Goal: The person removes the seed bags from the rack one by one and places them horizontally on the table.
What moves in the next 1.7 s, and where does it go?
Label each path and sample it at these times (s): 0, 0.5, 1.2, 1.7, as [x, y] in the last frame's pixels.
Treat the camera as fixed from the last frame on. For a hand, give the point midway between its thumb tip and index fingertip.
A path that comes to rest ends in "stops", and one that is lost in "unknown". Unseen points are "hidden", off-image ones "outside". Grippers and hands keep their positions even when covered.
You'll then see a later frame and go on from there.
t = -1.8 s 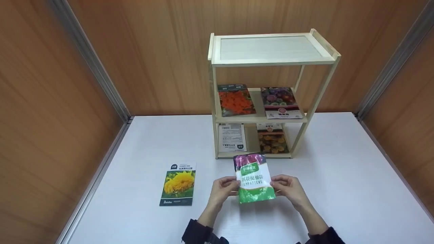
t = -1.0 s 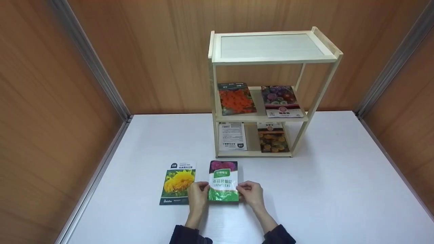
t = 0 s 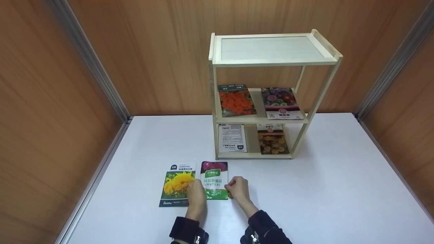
left hand: [197, 185] [205, 184] [225, 151] [234, 118]
right hand: [224, 187] [225, 184] [242, 153] [248, 109]

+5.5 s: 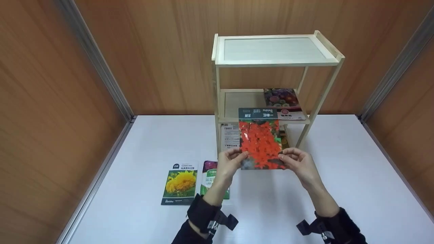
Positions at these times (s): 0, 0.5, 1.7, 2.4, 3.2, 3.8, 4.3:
red flower seed bag: [260, 139] [260, 156] [261, 186] [265, 180] [256, 171] [261, 185] [259, 178]
left hand: [244, 152] [243, 169] [243, 190] [241, 181] [237, 178] [239, 181] [235, 173]
right hand: [277, 156] [276, 174] [277, 177] [282, 171] [276, 173] stops

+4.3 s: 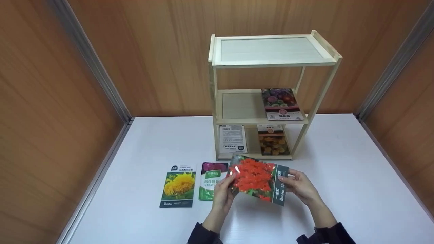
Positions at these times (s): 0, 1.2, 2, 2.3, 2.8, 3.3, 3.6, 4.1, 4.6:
red flower seed bag: [258, 179] [255, 172] [254, 176] [250, 178] [248, 180] [248, 181] stops
left hand: [234, 174] [245, 181] [238, 184] [235, 187] [234, 188] [233, 188] [233, 188] [232, 188] [243, 187]
right hand: [274, 176] [273, 179] [268, 187] [263, 188] [261, 189] [261, 191] [262, 192] [263, 192] [271, 186]

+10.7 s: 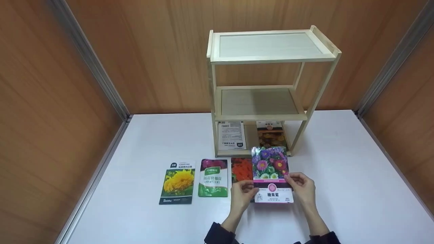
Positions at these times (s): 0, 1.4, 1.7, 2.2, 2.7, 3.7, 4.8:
purple and pink aster seed bag: [272, 174] [284, 179] stops
left hand: [254, 187] [268, 189] [267, 188] [264, 187] [244, 165] [225, 141] [229, 145]
right hand: [284, 176] [296, 181] [296, 182] [291, 176] [269, 161] [244, 142] [250, 139]

